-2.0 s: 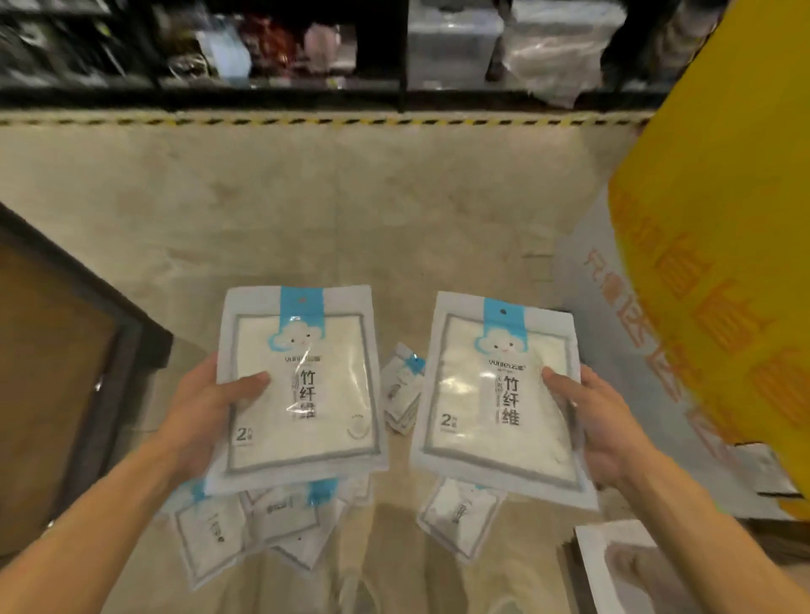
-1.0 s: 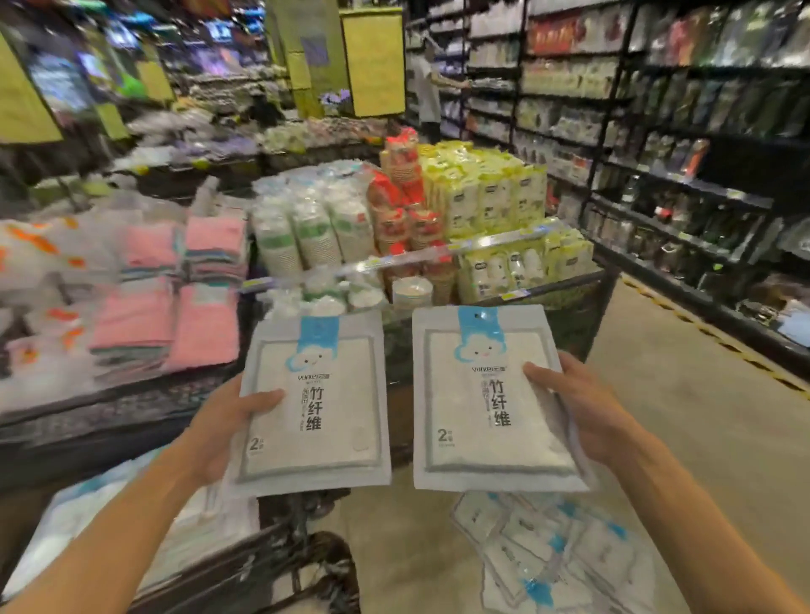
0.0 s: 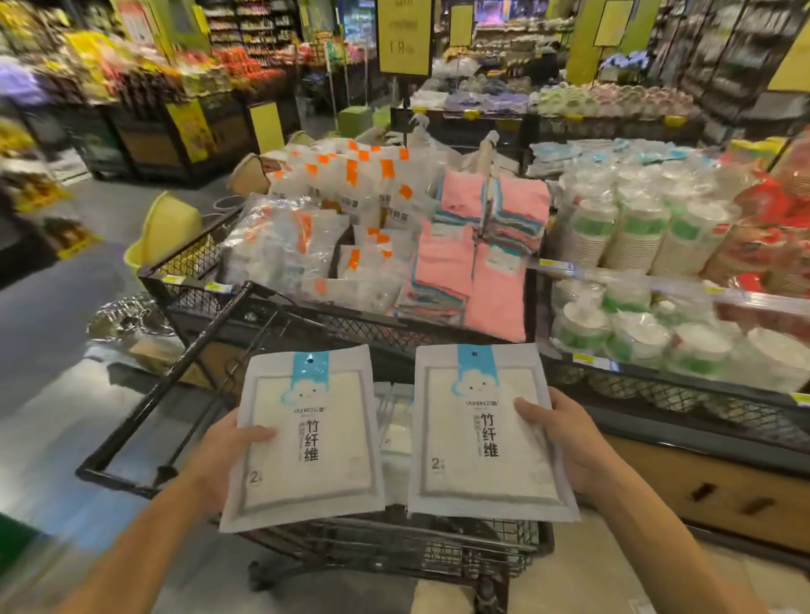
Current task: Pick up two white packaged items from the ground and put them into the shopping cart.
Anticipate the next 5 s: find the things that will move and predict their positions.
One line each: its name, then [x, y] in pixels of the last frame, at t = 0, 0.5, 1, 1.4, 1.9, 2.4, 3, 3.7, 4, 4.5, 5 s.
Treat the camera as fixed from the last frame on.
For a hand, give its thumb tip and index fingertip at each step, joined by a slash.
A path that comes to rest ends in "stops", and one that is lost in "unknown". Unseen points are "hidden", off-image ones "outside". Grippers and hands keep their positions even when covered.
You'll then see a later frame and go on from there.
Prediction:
white cloth packet with blue tab: [308, 436] [316, 397] [334, 404] [348, 413] [349, 409] [349, 409] hidden hidden hidden hidden hidden
white cloth packet with blue tab: [487, 430] [451, 386] [416, 405] [414, 419] [408, 426] stops
left hand: [275, 436]/[279, 415] [295, 396]/[294, 385] [321, 397]/[319, 389] [336, 405]/[326, 395] [348, 382]/[341, 364] [389, 309]/[380, 282] [629, 445]/[638, 403] outside outside outside outside
right hand: [514, 403]/[515, 395] [472, 368]/[474, 366] [436, 398]/[441, 401] [432, 414]/[446, 419] [430, 390]/[455, 383] [487, 338]/[516, 327] outside unknown

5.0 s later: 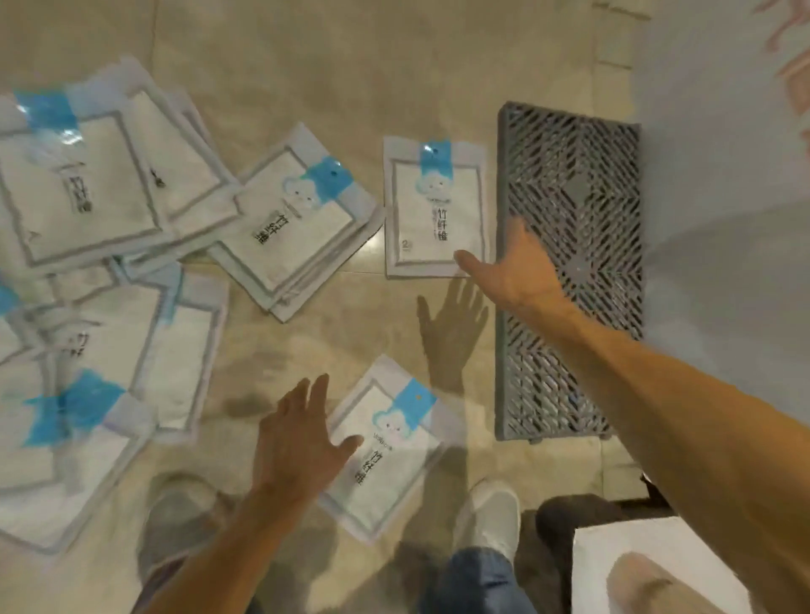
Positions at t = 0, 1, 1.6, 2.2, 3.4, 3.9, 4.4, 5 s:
white cloth packet with blue tab: [383, 447] [308, 333] hidden hidden hidden hidden hidden hidden
white cloth packet with blue tab: [435, 208] [473, 216] hidden hidden hidden hidden hidden hidden
left hand: [362, 432]/[320, 370] [294, 339]/[284, 311] unknown
right hand: [457, 253]/[506, 225] [472, 249]/[482, 233] unknown

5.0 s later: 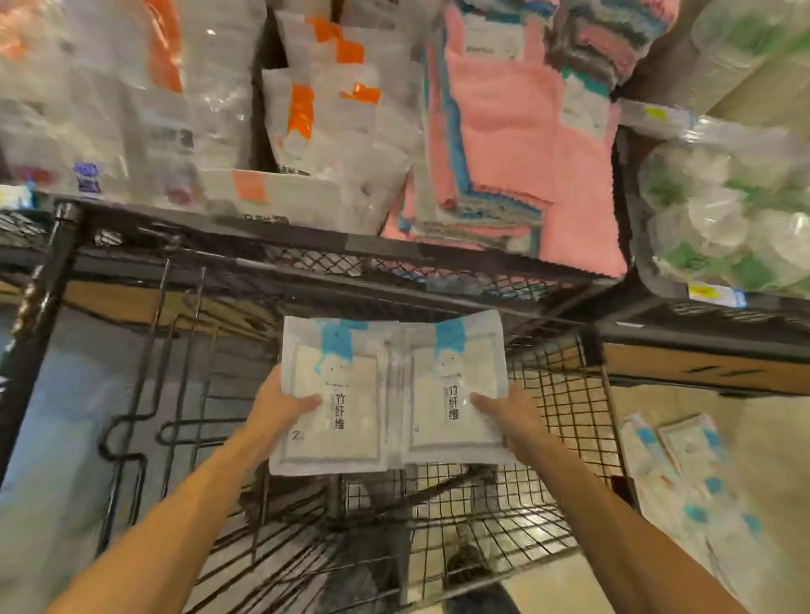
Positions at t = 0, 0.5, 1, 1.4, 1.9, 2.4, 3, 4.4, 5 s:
left hand: [323, 403]/[303, 375] [336, 394]/[318, 352] [387, 388]/[350, 332] [686, 391]/[651, 306] outside outside outside [646, 438]/[639, 422] [631, 433]/[625, 422]
right hand: [471, 399]/[483, 392] [461, 389]/[501, 365] [545, 391]/[572, 347] outside outside outside outside [713, 474]/[725, 480] [704, 466]/[711, 474]

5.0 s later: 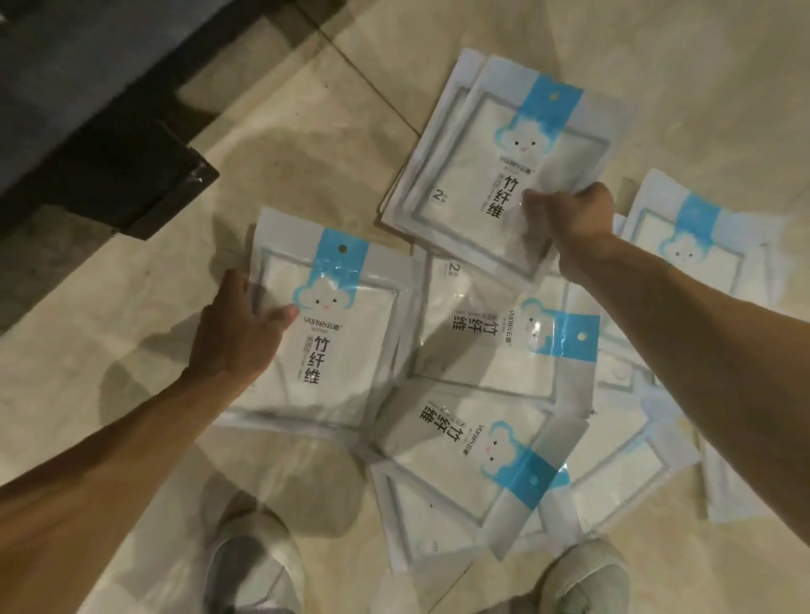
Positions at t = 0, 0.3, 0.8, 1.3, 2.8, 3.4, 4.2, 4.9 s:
white cloth packet with blue tab: [323, 329] [292, 314] hidden hidden hidden hidden hidden hidden
white cloth packet with blue tab: [513, 171] [606, 174] hidden hidden hidden hidden hidden hidden
left hand: [298, 304]/[269, 289] [240, 280]/[210, 257] unknown
right hand: [524, 197]/[553, 197] [629, 192]/[648, 162] unknown

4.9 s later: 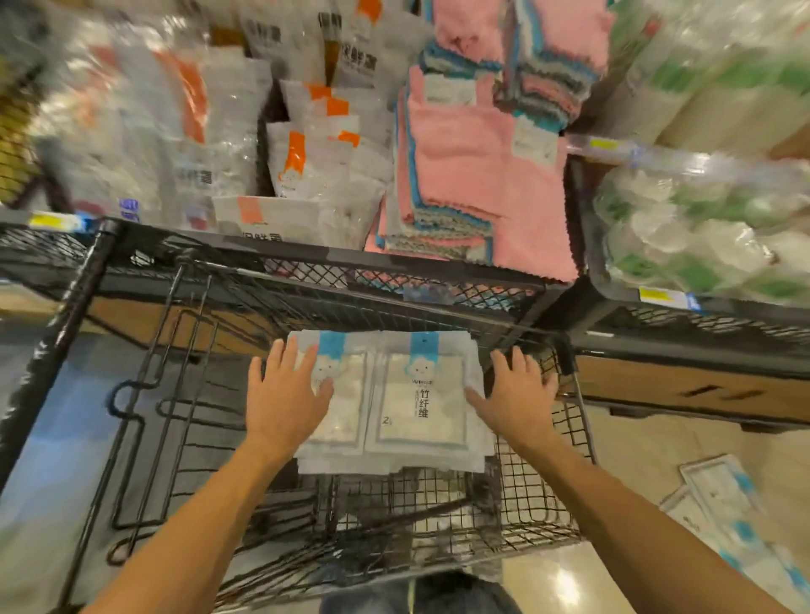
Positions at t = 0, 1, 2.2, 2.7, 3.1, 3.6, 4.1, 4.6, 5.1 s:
white cloth packet with blue tab: hidden [722, 487] [722, 487] [722, 487] [722, 487] [722, 487] [719, 475] [760, 485] outside
white cloth packet with blue tab: [698, 531] [698, 531] [698, 531] [698, 531] [698, 531] [698, 531] [693, 534] [774, 581] outside
left hand: [330, 377]/[310, 343] outside/[794, 541] outside outside outside [709, 484]/[713, 470] [704, 479]/[695, 452] [739, 480]/[747, 471] outside
right hand: [463, 383]/[494, 347] outside outside outside outside [704, 543]/[705, 570] [691, 543]/[696, 569] [786, 596]/[790, 600] outside

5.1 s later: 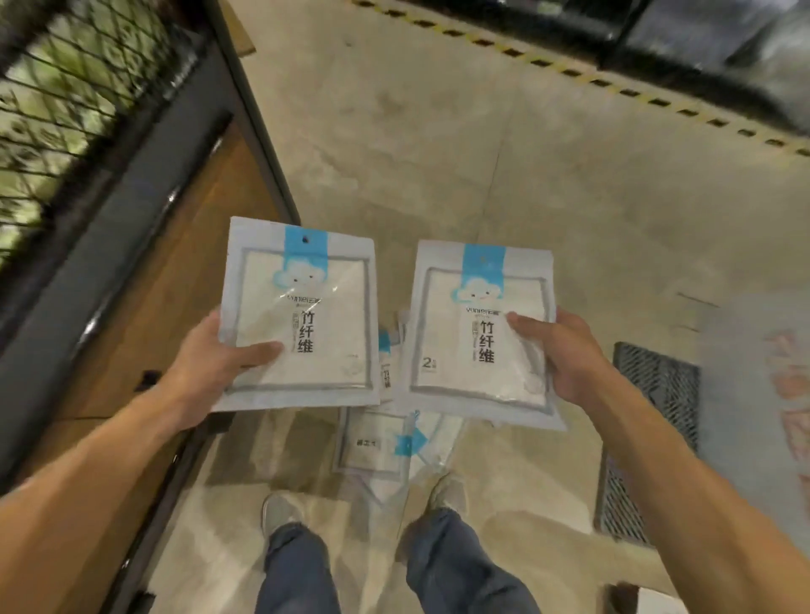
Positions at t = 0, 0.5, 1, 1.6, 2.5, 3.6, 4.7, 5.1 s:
white cloth packet with blue tab: [485, 332] [581, 248] hidden hidden hidden outside hidden hidden
right hand: [508, 326]/[506, 315] [741, 164]/[653, 149] unknown

